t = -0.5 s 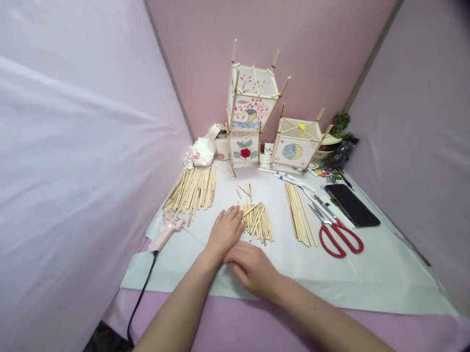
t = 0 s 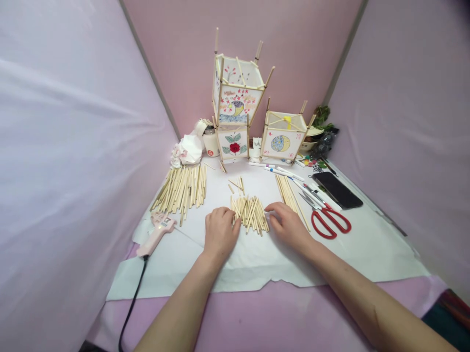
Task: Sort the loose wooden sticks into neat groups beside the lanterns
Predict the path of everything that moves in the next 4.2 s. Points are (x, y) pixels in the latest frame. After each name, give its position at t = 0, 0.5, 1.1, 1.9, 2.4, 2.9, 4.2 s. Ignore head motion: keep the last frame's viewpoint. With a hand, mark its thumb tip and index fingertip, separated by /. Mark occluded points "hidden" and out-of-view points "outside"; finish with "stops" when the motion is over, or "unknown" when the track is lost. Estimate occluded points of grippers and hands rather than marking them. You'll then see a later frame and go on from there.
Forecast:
pile of short wooden sticks: (250, 213) (248, 207) (250, 211) (247, 209) (246, 210) (243, 211) (229, 215)
short wooden stick: hidden hidden hidden hidden hidden (264, 215) (251, 215)
left hand: (239, 218)/(237, 218) (257, 228)/(261, 212) (242, 221)/(243, 209) (249, 222)/(251, 216) (251, 227)/(250, 218) (244, 226)/(249, 211) (253, 225)/(255, 216)
right hand: (274, 216)/(265, 212) (268, 223)/(258, 216) (274, 218)/(265, 215) (274, 221)/(264, 216) (272, 221)/(265, 213) (263, 202)/(260, 203) (251, 210)/(253, 212)

